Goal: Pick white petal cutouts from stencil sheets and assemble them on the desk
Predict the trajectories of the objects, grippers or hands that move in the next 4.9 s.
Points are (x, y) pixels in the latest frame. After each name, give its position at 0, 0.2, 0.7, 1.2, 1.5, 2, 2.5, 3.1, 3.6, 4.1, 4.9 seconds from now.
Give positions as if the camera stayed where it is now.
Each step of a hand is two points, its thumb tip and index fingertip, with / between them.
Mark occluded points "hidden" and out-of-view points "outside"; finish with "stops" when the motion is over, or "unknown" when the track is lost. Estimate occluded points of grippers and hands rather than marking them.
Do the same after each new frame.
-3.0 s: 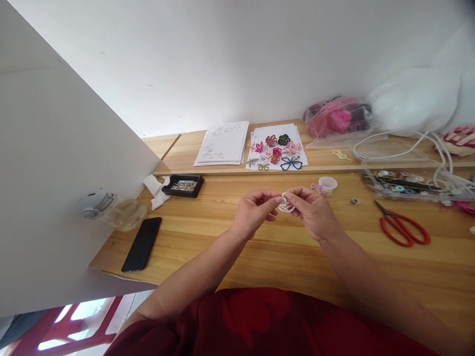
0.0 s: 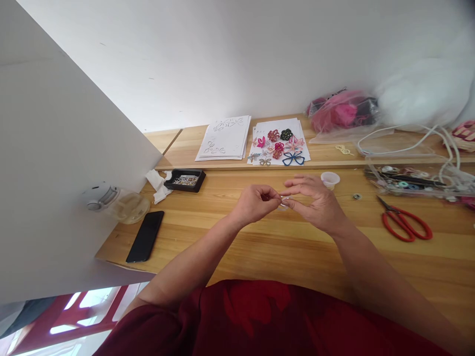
white beaded petal pair on thin wire: (284, 205) (283, 205) (283, 201) (285, 192) (285, 192) (282, 192) (281, 192) (283, 197) stops
white beaded petal pair: (286, 202) (286, 203) (288, 199) (293, 198) (293, 198) (289, 200) (291, 191) (292, 191) (287, 197) stops
left hand: (281, 201)/(280, 205) (282, 201)/(280, 204) (284, 190)/(282, 198) (291, 199)/(286, 198) (292, 199)/(285, 198) (290, 196)/(284, 199) (287, 199)/(283, 198) (283, 205)/(279, 203) (272, 198)/(273, 198) (272, 192)/(273, 197) (276, 196)/(275, 199)
right hand: (284, 199)/(282, 194) (284, 200)/(285, 200) (287, 191)/(289, 195) (291, 188)/(293, 190) (291, 187)/(293, 190) (287, 189)/(285, 185) (282, 192)/(286, 197) (283, 193)/(285, 199) (278, 199)/(284, 205) (280, 202)/(286, 206) (281, 201)/(287, 206)

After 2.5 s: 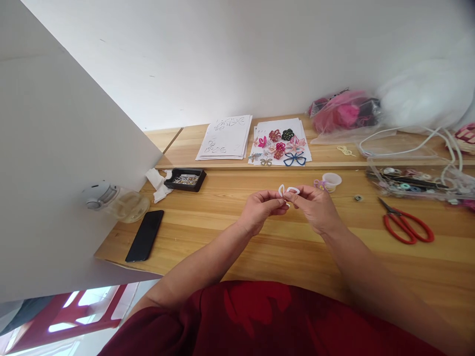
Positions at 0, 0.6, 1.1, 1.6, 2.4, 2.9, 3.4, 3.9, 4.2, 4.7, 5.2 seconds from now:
white beaded petal pair on thin wire: (282, 193) (284, 198) (280, 201) (280, 201) (282, 202) (285, 206) (284, 203) (284, 202) (285, 200) (295, 200) (297, 202)
white beaded petal pair: (292, 192) (293, 192) (288, 198) (288, 199) (289, 199) (289, 201) (289, 204) (291, 204) (297, 198) (305, 189) (303, 188)
left hand: (289, 200)/(284, 199) (285, 206)/(280, 204) (273, 198)/(274, 199) (273, 193)/(275, 197) (277, 197)/(276, 199) (281, 199)/(280, 202) (284, 196)/(283, 200) (279, 193)/(288, 196) (285, 193)/(290, 192) (298, 193)/(293, 193) (300, 194)/(296, 195)
right hand: (284, 193)/(288, 198) (284, 194)/(287, 199) (280, 199)/(285, 206) (281, 202)/(287, 207) (282, 202)/(288, 207) (281, 201)/(285, 200) (284, 198)/(286, 200) (286, 196)/(288, 200) (292, 191)/(295, 194) (303, 183)/(305, 186) (302, 183)/(304, 186)

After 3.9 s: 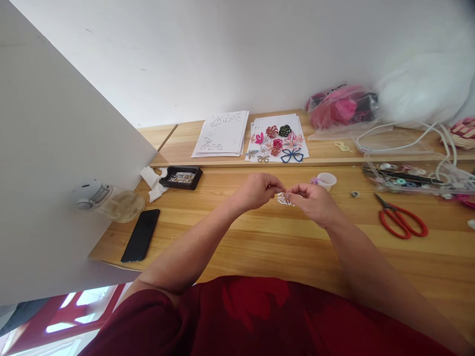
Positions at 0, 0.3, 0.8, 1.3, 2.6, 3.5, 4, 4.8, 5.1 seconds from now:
white beaded petal pair on thin wire: (281, 199) (283, 197) (292, 197) (294, 199) (292, 199) (280, 198) (273, 196) (273, 197) (276, 197)
white beaded petal pair: (288, 201) (294, 195) (301, 186) (299, 184) (296, 185) (292, 193) (290, 211) (271, 221) (271, 221)
left hand: (276, 190)/(286, 193) (282, 190)/(287, 189) (296, 190)/(290, 190) (297, 191)/(293, 192) (294, 193)/(292, 194) (278, 195)/(274, 197) (265, 193)/(264, 197) (262, 190)/(261, 192) (263, 190)/(260, 191)
right hand: (283, 194)/(285, 197) (290, 188)/(292, 191) (300, 180)/(302, 183) (299, 180)/(301, 183) (295, 180)/(298, 186) (288, 188)/(289, 186) (280, 209)/(280, 205) (271, 262)/(267, 261) unknown

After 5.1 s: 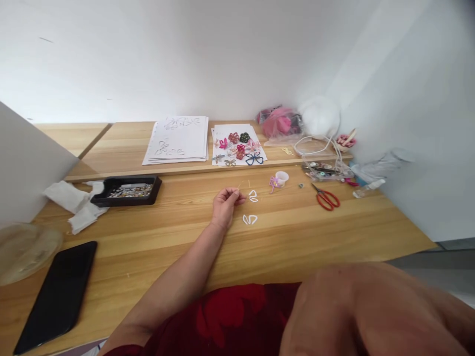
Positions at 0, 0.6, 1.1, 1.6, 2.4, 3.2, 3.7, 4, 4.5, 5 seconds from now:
red-handled scissors: (324, 197) (324, 197) (324, 197) (326, 198) (260, 215) (255, 204) (255, 204) (256, 205) (289, 211) (327, 212)

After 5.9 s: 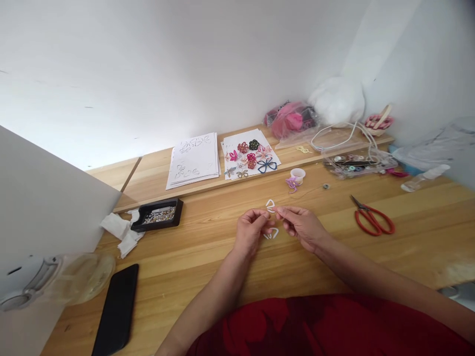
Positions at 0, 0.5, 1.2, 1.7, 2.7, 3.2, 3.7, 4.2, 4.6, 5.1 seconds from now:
left hand: (271, 213)/(267, 215) (278, 218)/(274, 215) (273, 219)/(275, 222) (264, 217)/(269, 221) (262, 212)/(266, 215) (284, 212)/(280, 215) (281, 213)/(279, 215) (267, 213)/(272, 217) (259, 210)/(263, 213) (298, 194)/(304, 184)
right hand: (277, 209)/(275, 214) (283, 209)/(279, 210) (298, 197)/(297, 200) (301, 189)/(304, 194) (298, 190)/(298, 193) (286, 207)/(284, 209) (284, 208)/(286, 212) (293, 200)/(297, 202) (296, 195)/(301, 198) (298, 193)/(302, 197)

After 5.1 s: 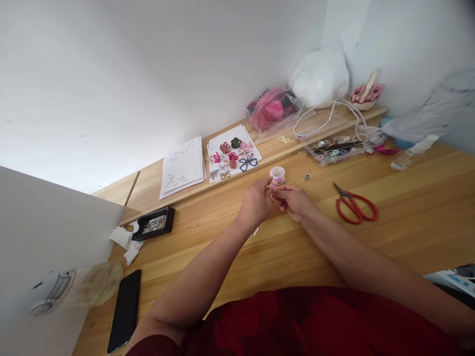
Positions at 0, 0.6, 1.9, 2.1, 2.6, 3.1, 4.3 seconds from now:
red-handled scissors: (353, 204) (353, 204) (353, 204) (353, 204) (353, 204) (347, 203) (284, 200)
left hand: (269, 191)/(276, 179) (272, 188)/(275, 186) (263, 193)/(266, 194) (263, 192)/(266, 194) (261, 192)/(263, 193) (257, 189)/(258, 190) (258, 189)/(257, 192)
right hand: (268, 190)/(275, 193) (268, 190)/(274, 191) (270, 188)/(275, 190) (271, 188)/(275, 188) (272, 187)/(273, 190) (344, 205)/(351, 206) (277, 196)/(279, 209)

